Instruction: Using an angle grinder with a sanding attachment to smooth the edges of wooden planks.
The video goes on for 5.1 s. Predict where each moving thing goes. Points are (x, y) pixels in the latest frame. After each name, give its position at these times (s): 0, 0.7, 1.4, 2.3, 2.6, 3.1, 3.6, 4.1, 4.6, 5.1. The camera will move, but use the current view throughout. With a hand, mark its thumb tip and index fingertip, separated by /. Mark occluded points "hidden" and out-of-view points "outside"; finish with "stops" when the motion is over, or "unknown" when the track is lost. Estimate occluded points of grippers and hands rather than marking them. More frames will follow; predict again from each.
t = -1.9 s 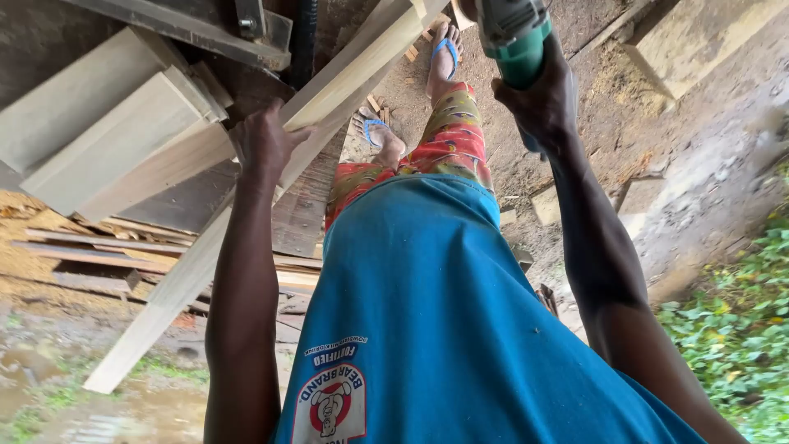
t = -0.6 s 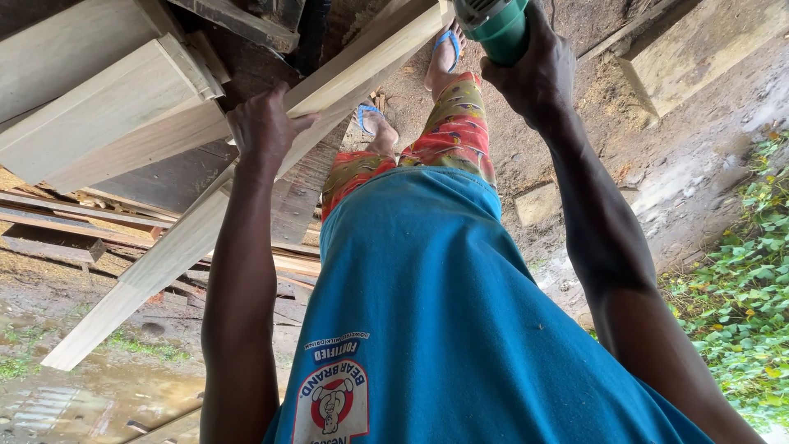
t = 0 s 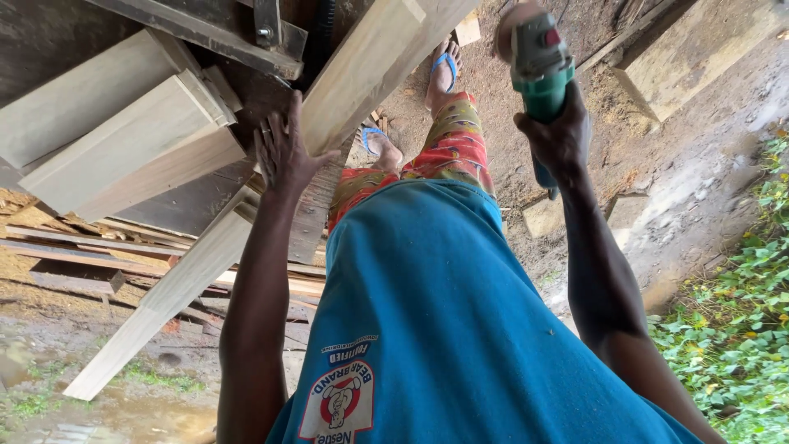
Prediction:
green angle grinder with sanding disc: (542, 84) (531, 133) (387, 151) (442, 112) (464, 100) (474, 94) (409, 132) (457, 105) (516, 69) (502, 108)
short pale wooden plank with tenon ends: (349, 84) (357, 96) (358, 98) (353, 105) (354, 103) (356, 102) (354, 105) (354, 103) (362, 96) (336, 113)
left hand: (340, 154)/(294, 93) (331, 178)/(324, 137) (325, 146)/(308, 136) (323, 150)/(306, 131) (325, 152)/(307, 132) (326, 152)/(307, 133) (323, 154)/(305, 135) (326, 151)/(305, 133) (319, 152)/(307, 130) (293, 142)/(299, 113)
right hand: (517, 117)/(543, 90) (503, 164)/(528, 140) (395, 187)/(399, 142) (437, 149)/(453, 116) (453, 136)/(473, 92) (458, 135)/(480, 87) (412, 169)/(427, 124) (445, 140)/(465, 101) (490, 113)/(515, 88) (482, 146)/(503, 118)

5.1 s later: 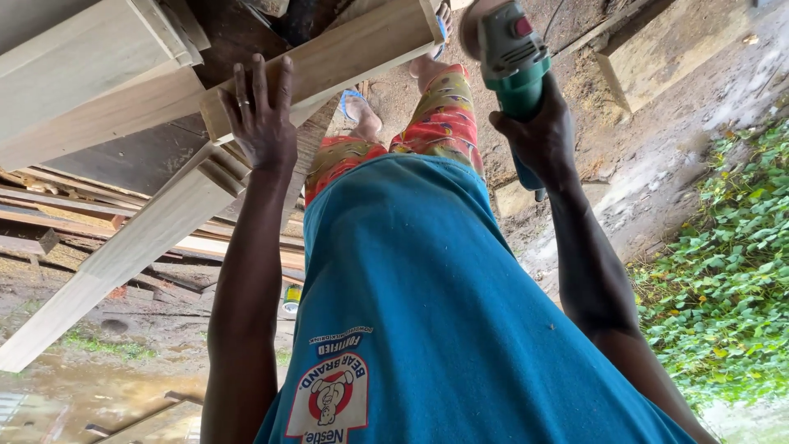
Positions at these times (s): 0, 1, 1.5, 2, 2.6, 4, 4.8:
green angle grinder with sanding disc: (518, 76) (495, 74) (553, 109) (494, 121) (487, 121) (460, 81) (383, 111)
short pale wooden plank with tenon ends: (327, 64) (326, 67) (324, 72) (146, 229) stops
short pale wooden plank with tenon ends: (76, 68) (76, 68) (76, 68) (76, 68) (76, 68) (359, 41) (324, 71)
left hand: (273, 94)/(285, 58) (276, 91)/(288, 56) (335, 97)/(311, 39) (196, 231)/(132, 211) (67, 147)/outside (326, 96)/(293, 68) (281, 97)/(286, 81)
right hand: (492, 117)/(517, 88) (480, 119)/(502, 82) (518, 141)/(543, 110) (464, 153)/(488, 119) (452, 148)/(477, 135) (441, 117)/(467, 71) (377, 144)/(395, 96)

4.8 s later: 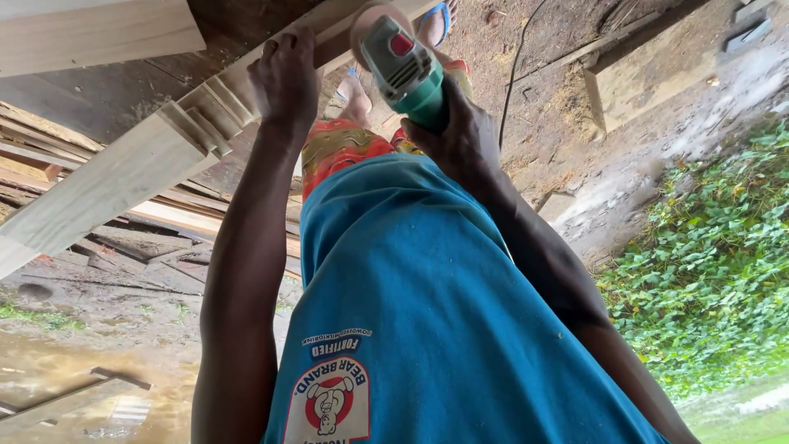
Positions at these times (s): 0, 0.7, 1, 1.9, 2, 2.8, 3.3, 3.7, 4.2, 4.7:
green angle grinder with sanding disc: (417, 89) (492, 49) (515, 38) (496, 56) (449, 70) (502, 48) (577, 12) (640, 51) (602, 109) (574, 119)
short pale wooden plank with tenon ends: (345, 35) (354, 33) (355, 34) (375, 14) (371, 12) (386, 7) outside (413, 26) (401, 58) outside
left hand: (293, 55)/(302, 37) (292, 64)/(302, 40) (304, 72)/(302, 38) (308, 60)/(301, 35) (312, 70)/(301, 35) (315, 67)/(304, 46) (316, 68)/(302, 39) (358, 120)/(360, 81) (357, 94)/(399, 125) (323, 61)/(301, 39)
right hand: (405, 124)/(433, 74) (467, 86)/(501, 46) (484, 74)/(519, 50) (470, 96)/(500, 57) (437, 112)/(465, 73) (470, 87)/(507, 54) (539, 42)/(575, 29) (591, 67)/(611, 71) (564, 118)/(578, 123) (533, 133)/(558, 130)

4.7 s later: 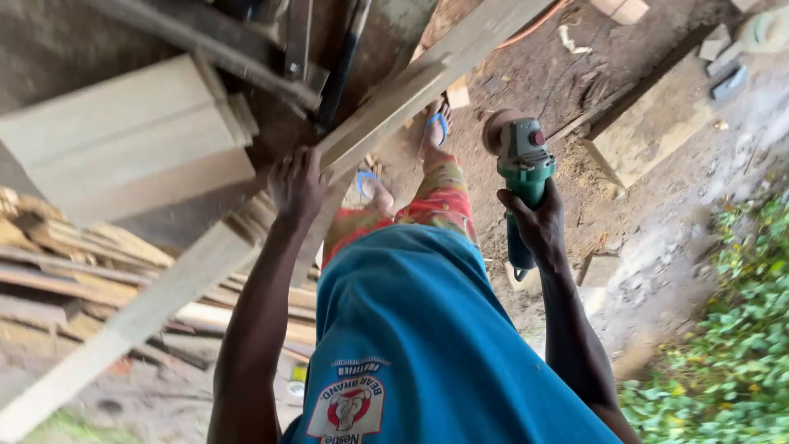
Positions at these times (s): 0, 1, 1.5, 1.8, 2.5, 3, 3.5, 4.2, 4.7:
green angle grinder with sanding disc: (526, 175) (393, 180) (420, 165) (439, 150) (486, 117) (412, 171) (425, 163) (487, 121) (468, 148)
short pale wooden plank with tenon ends: (376, 121) (364, 138) (358, 143) (354, 146) (362, 146) (357, 150) (355, 150) (358, 149) (368, 132)
left hand: (334, 171)/(315, 159) (318, 181)/(317, 159) (309, 184)/(316, 160) (309, 183)/(317, 161) (310, 183)/(315, 163) (313, 181)/(315, 162) (307, 178)/(316, 166) (308, 177)/(315, 163) (327, 182)/(313, 162)
right hand: (495, 191)/(519, 186) (391, 208)/(407, 166) (408, 191)/(428, 163) (425, 176)/(443, 153) (466, 143)/(487, 122) (405, 198)/(424, 161) (415, 188)/(434, 157) (469, 147)/(489, 129) (456, 178)/(475, 150)

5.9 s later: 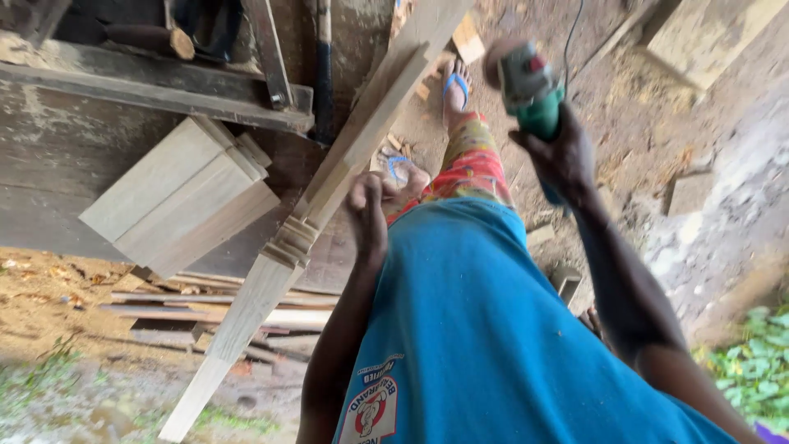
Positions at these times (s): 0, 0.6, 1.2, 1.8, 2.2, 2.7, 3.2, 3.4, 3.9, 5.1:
green angle grinder with sanding disc: (538, 106) (575, 118) (518, 135) (397, 176) (419, 152) (452, 121) (490, 90) (481, 100) (406, 164) (544, 95)
short pale wooden plank with tenon ends: (367, 138) (369, 130) (387, 106) (380, 123) (360, 142) (360, 145) (359, 148) (360, 147) (356, 152) (365, 152)
left hand: (377, 173)/(393, 194) (402, 154)/(387, 152) (364, 153)/(354, 143) (340, 175)/(324, 178) (331, 180)/(316, 172) (337, 187)/(316, 172) (340, 188)/(319, 173) (341, 187)/(319, 172) (340, 189)/(318, 173) (377, 211)/(328, 176)
right hand: (507, 135)/(541, 115) (535, 141)/(563, 140) (485, 166)/(514, 152) (397, 208)/(408, 167) (414, 180)/(433, 148) (440, 151)/(456, 117) (471, 119)/(490, 100) (463, 134)/(479, 106) (408, 195)/(418, 149) (516, 126)/(538, 95)

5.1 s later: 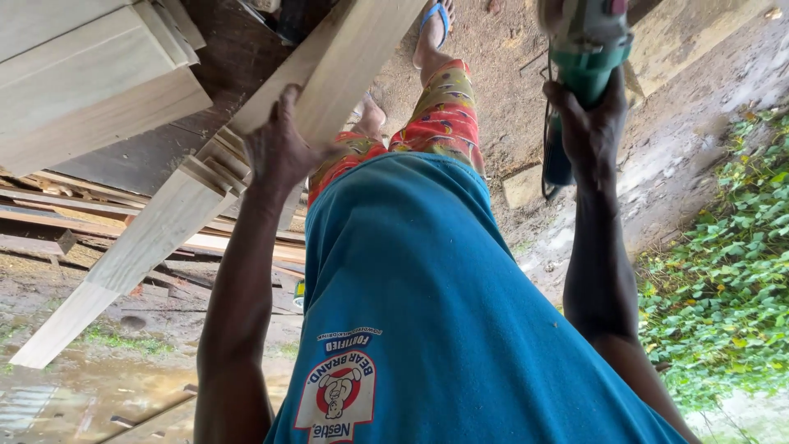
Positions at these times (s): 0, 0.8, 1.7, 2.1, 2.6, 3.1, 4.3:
green angle grinder with sanding disc: (588, 59) (553, 102) (396, 110) (388, 106) (420, 83) (449, 60) (391, 104)
short pale wooden plank with tenon ends: (348, 68) (363, 79) (312, 67) (311, 69) (319, 67) (326, 62) (368, 29)
left hand: (350, 147)/(292, 87) (331, 168)/(338, 120) (274, 89)/(275, 82) (272, 92)/(277, 79) (266, 96)/(274, 82) (268, 91)/(273, 81) (305, 99)/(281, 85)
right hand: (547, 87)/(578, 57) (520, 125)/(540, 106) (386, 144)/(412, 96) (382, 139)/(403, 90) (405, 117)/(431, 77) (428, 96)/(456, 63) (391, 143)/(409, 84)

